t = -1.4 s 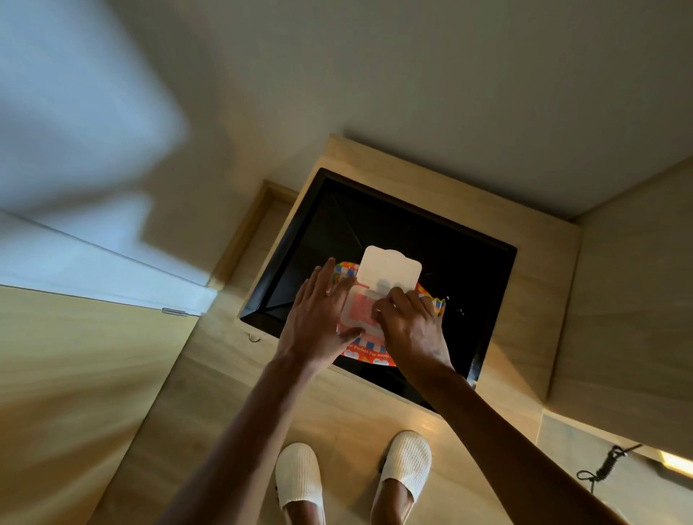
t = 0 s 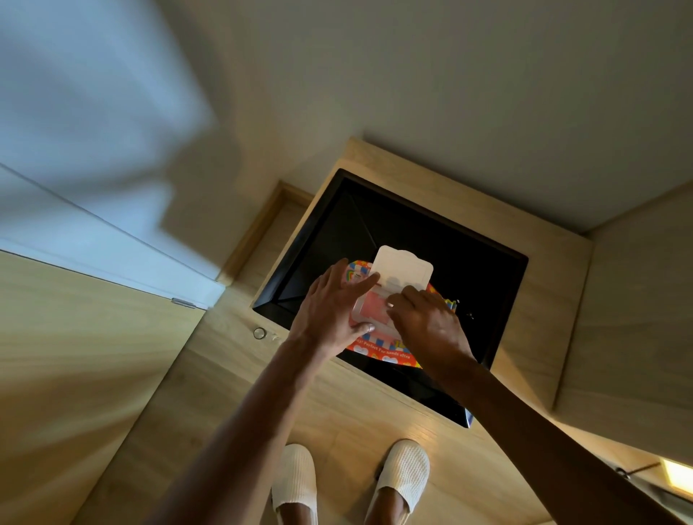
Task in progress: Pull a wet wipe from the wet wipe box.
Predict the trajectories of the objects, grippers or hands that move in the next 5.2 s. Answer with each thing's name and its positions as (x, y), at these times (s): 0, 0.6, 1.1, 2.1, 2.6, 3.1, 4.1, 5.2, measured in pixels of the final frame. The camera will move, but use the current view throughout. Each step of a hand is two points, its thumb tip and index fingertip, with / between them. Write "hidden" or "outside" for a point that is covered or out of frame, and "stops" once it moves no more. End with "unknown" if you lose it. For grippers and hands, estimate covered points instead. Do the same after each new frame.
right hand: (395, 345)/(398, 314) (392, 340)/(394, 311) (394, 336)/(397, 314) (391, 346)/(393, 313) (388, 340)/(393, 311) (389, 329)/(393, 310) (391, 336)/(395, 319) (399, 326)/(404, 312)

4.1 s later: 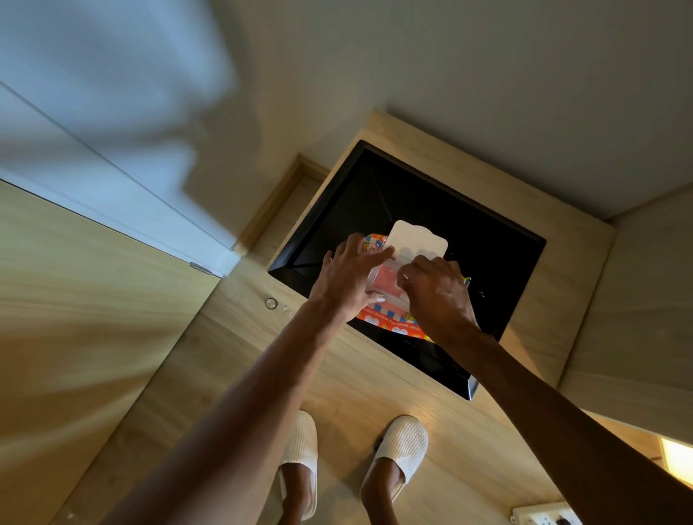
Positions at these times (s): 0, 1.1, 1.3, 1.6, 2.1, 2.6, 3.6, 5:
left hand: (387, 297)/(386, 247) (386, 300)/(386, 248) (387, 299)/(386, 248) (395, 304)/(392, 257) stops
right hand: (401, 304)/(407, 287) (409, 294)/(416, 282) (407, 297)/(412, 287) (412, 288)/(408, 284) (410, 295)/(410, 282) (406, 286)/(411, 278) (434, 286)/(436, 288) (426, 278)/(423, 266)

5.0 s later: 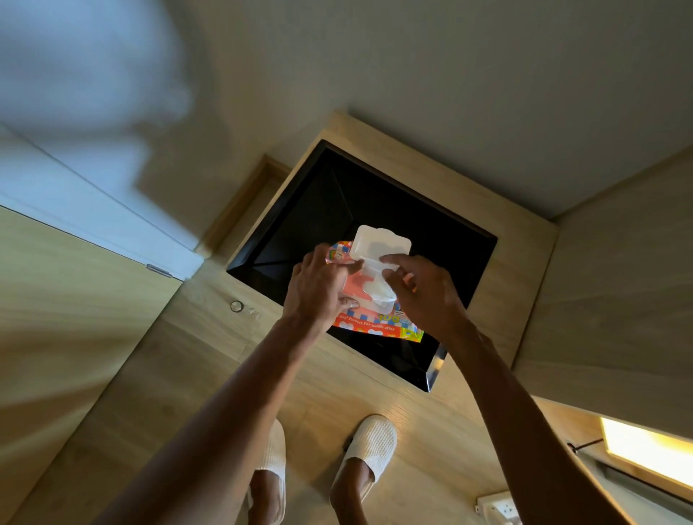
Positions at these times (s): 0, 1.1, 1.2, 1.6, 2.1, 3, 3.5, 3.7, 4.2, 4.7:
white wet wipe: (380, 287) (379, 293) (381, 291) (385, 278) (387, 288) (403, 279) (402, 273) (404, 268) (427, 262) (447, 242)
right hand: (386, 274)/(383, 262) (390, 283)/(392, 278) (395, 276)/(397, 275) (412, 265)/(413, 268) (394, 297)/(401, 290) (396, 298)/(415, 259) (438, 251)/(431, 252) (445, 243)/(433, 249) (471, 223)/(454, 231) (501, 183)/(488, 185)

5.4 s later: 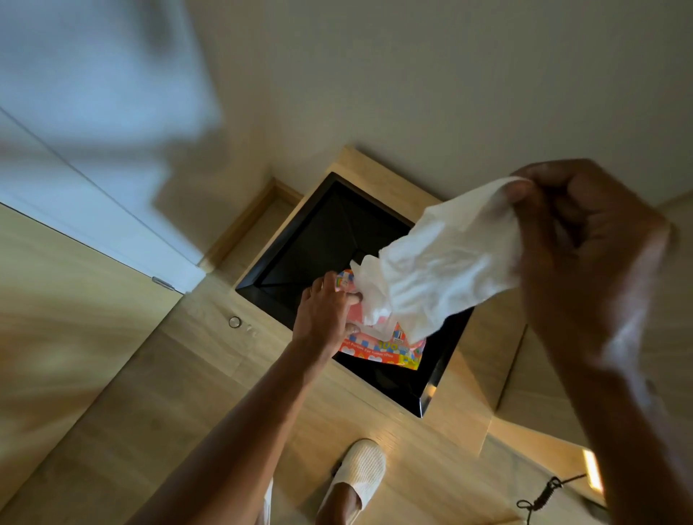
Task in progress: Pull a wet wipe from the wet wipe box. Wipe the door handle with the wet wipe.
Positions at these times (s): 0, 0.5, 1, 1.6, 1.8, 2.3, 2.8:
white wet wipe: (444, 260) (507, 268) hidden hidden hidden hidden hidden
left hand: (360, 329)/(357, 293) (369, 318)/(363, 269) unknown
right hand: (535, 178)/(517, 179) (561, 137)/(557, 201) unknown

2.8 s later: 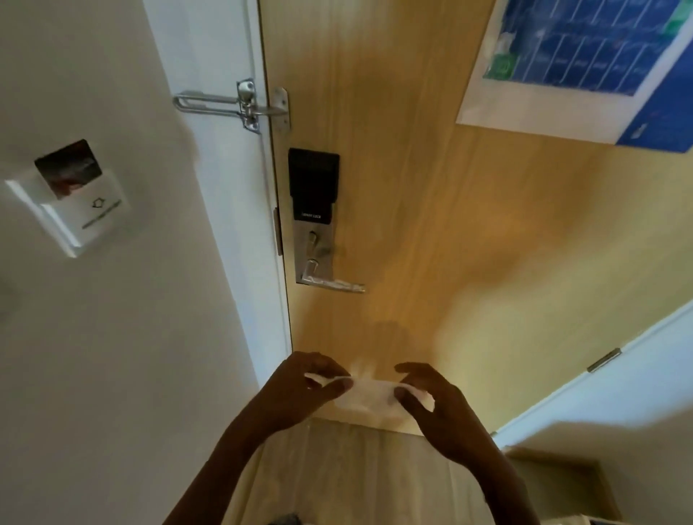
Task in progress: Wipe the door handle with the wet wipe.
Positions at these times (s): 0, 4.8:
white wet wipe: (369, 396) (347, 258)
left hand: (351, 381)/(351, 378) (284, 231)/(295, 262)
right hand: (396, 390)/(391, 389) (342, 253)/(344, 259)

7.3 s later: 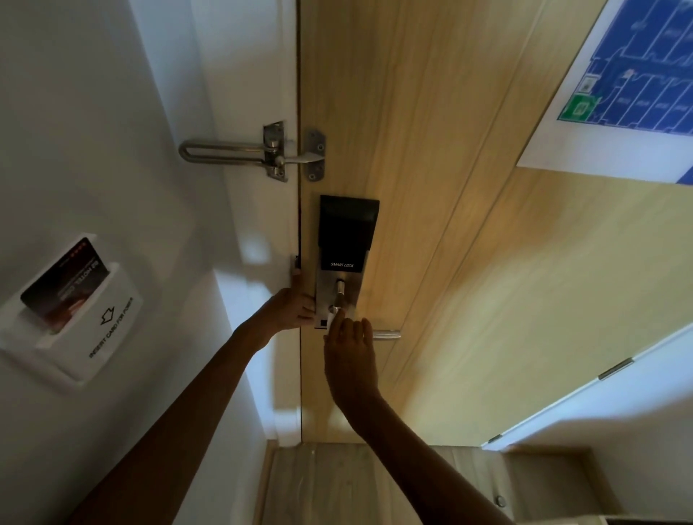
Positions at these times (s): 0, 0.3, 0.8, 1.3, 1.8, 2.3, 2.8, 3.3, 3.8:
white wet wipe: (369, 318) (353, 328) (425, 351) (369, 319) (377, 338) (354, 332) (367, 334) (381, 335) (351, 331)
left hand: (306, 287)/(315, 307) (305, 274)/(320, 311) (307, 276)/(320, 312) (307, 277)/(322, 307) (311, 274)/(326, 307) (315, 274)/(325, 305) (316, 273)/(328, 302) (313, 271)/(326, 310) (309, 272)/(325, 308)
right hand: (336, 356)/(344, 324) (364, 346)/(364, 329) (422, 343)/(413, 351) (375, 325)/(367, 314) (371, 340)/(366, 324) (346, 330)/(340, 328) (334, 321)/(342, 330) (378, 339)/(378, 327) (345, 336)/(347, 326)

